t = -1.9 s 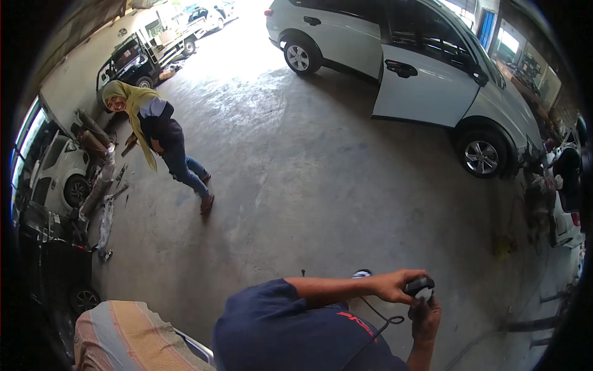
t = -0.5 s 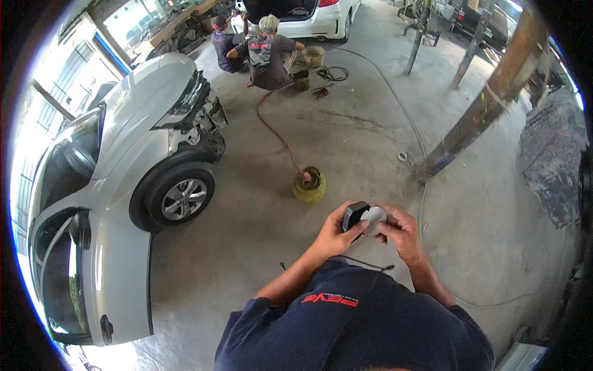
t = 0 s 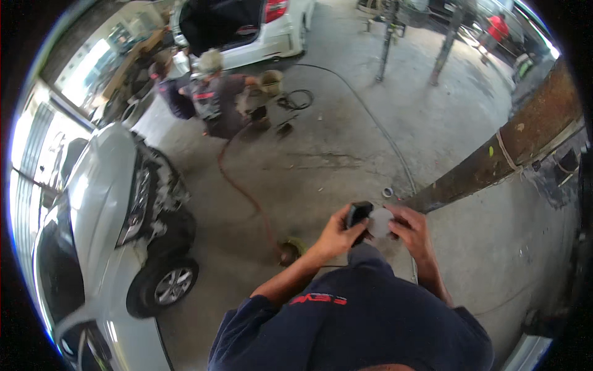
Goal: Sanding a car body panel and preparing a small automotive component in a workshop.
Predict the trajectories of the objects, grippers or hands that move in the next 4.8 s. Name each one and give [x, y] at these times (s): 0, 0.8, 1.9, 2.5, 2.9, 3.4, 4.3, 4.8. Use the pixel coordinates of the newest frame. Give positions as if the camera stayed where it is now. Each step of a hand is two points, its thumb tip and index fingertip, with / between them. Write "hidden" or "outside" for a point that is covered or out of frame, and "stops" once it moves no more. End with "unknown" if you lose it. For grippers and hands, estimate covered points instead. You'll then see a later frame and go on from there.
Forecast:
small round white-grey disc: [380, 223] [333, 28] outside outside outside outside outside outside
black handheld device: [358, 221] [320, 30] outside outside outside outside outside outside
left hand: [369, 220]/[370, 208] [326, 28]/[327, 29] outside outside outside outside outside outside
right hand: [390, 223]/[387, 208] [335, 27]/[336, 26] outside outside outside outside outside outside

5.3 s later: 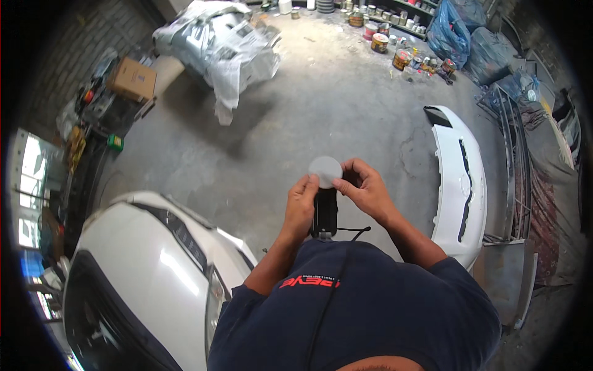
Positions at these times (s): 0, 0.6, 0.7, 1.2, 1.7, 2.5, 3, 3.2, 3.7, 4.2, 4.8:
small round white-grey disc: [325, 172] [343, 13] [336, 4] outside outside outside outside outside [167, 27] stops
black handheld device: [325, 211] [343, 36] [339, 26] outside outside outside outside outside outside outside outside
left hand: [310, 173]/[327, 177] [336, 22]/[346, 28] [331, 13]/[340, 17] outside outside outside outside outside outside outside/[192, 1] outside/[192, 1]
right hand: [338, 177]/[339, 170] [350, 20]/[348, 17] [341, 13]/[337, 7] outside outside outside outside outside/[185, 2] [166, 29]/[165, 32] [168, 33]/[168, 35] [170, 28]/[165, 32]

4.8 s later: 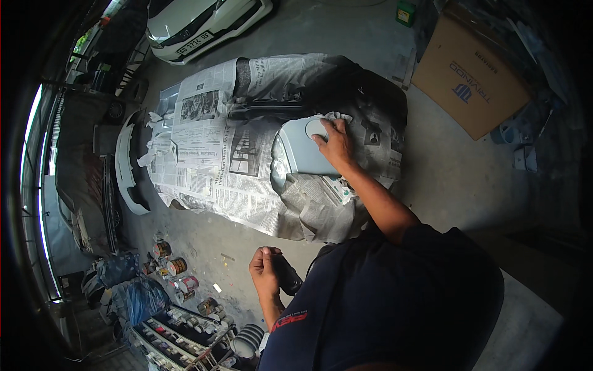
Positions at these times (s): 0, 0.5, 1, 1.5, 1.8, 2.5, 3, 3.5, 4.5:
black handheld device: [286, 275] [289, 273] [295, 270] [303, 266] [306, 268] [323, 269] [325, 270] [322, 269] [308, 190]
left hand: [265, 249]/[278, 254] [268, 244]/[280, 249] [276, 240]/[288, 247] [286, 240]/[296, 248] [288, 238]/[298, 245] [302, 239]/[312, 247] [305, 243]/[315, 251] [302, 239]/[312, 246] [318, 156]/[305, 138]
right hand: [316, 136]/[324, 121] [316, 141]/[317, 125] [302, 161]/[310, 138] [298, 166]/[310, 136] [304, 168]/[310, 138] [304, 168]/[310, 149] [302, 168]/[311, 149] [305, 164]/[313, 146] [327, 142]/[321, 137]

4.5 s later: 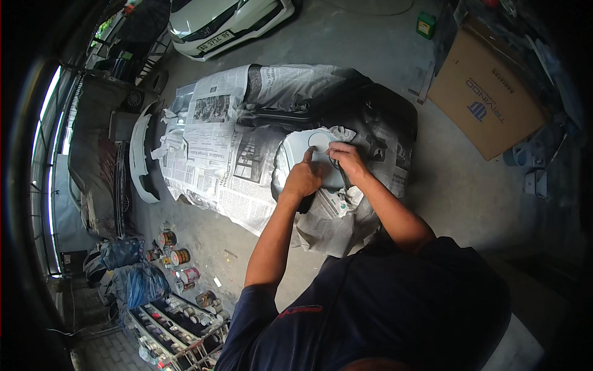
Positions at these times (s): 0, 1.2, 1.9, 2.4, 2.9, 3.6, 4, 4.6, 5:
left hand: [319, 168]/[309, 150] [321, 169]/[309, 147] [326, 174]/[312, 149] [326, 170]/[309, 145] [327, 168]/[309, 143] [330, 170]/[311, 147] [328, 171]/[315, 150] [323, 171]/[306, 147] [308, 189]/[285, 173]
right hand: [330, 155]/[326, 149] [330, 140]/[332, 133] [326, 141]/[327, 132] [326, 144]/[325, 133] [330, 147]/[323, 137] [323, 148]/[324, 135] [341, 153]/[334, 142] [332, 159]/[317, 141] [332, 154]/[316, 136]

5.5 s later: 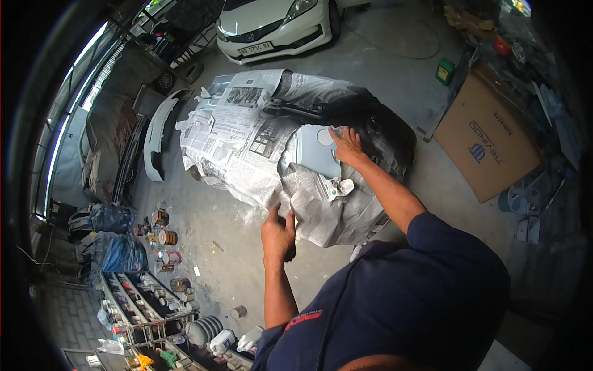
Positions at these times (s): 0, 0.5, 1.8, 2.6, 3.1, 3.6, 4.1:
black handheld device: [290, 249] [322, 302] [386, 269] [351, 295] [320, 305] [313, 242] hidden
left hand: [290, 212]/[280, 207] [313, 273]/[303, 273] [372, 244]/[359, 248] [340, 267]/[330, 268] [316, 281]/[307, 279] [314, 216]/[306, 205] [318, 161]/[319, 137]
right hand: [341, 149]/[330, 132] [336, 148]/[318, 137] [339, 148]/[325, 139] [337, 144]/[321, 130] [346, 149]/[344, 147] [332, 150]/[323, 138] [336, 159]/[326, 142]

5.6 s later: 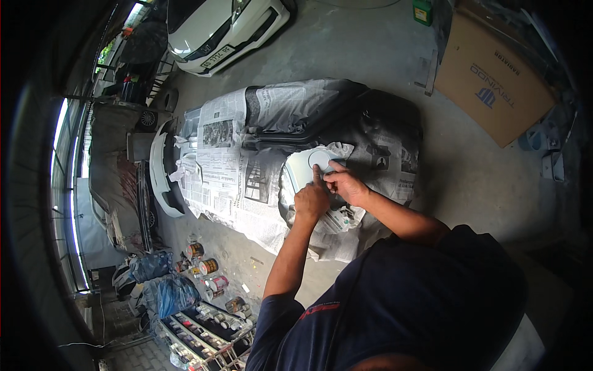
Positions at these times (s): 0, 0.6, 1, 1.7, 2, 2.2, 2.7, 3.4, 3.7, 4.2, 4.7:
small round white-grey disc: [320, 160] [319, 160] [317, 158] [316, 198] [264, 268] [239, 297] [202, 294] [150, 240] [142, 212] [135, 166] [133, 140]
black handheld device: hidden hidden hidden [309, 260] [270, 299] [249, 320] [210, 306] [152, 251] [141, 225] [134, 176] [132, 148]
left hand: [328, 192]/[312, 166] [327, 192]/[312, 166] [326, 195]/[313, 167] [296, 235]/[303, 239] [254, 280]/[260, 280] [237, 306]/[238, 306] [196, 299]/[202, 295] [146, 243]/[151, 242] [138, 214]/[142, 216] [131, 168]/[134, 168] [131, 140]/[133, 142]
right hand: [327, 177]/[323, 166] [329, 172]/[328, 163] [327, 166]/[327, 161] [320, 195]/[318, 193] [258, 267]/[255, 263] [234, 296]/[230, 293] [196, 292]/[197, 290] [147, 243]/[146, 239] [137, 211]/[139, 212] [132, 167]/[133, 163] [129, 143]/[130, 137]

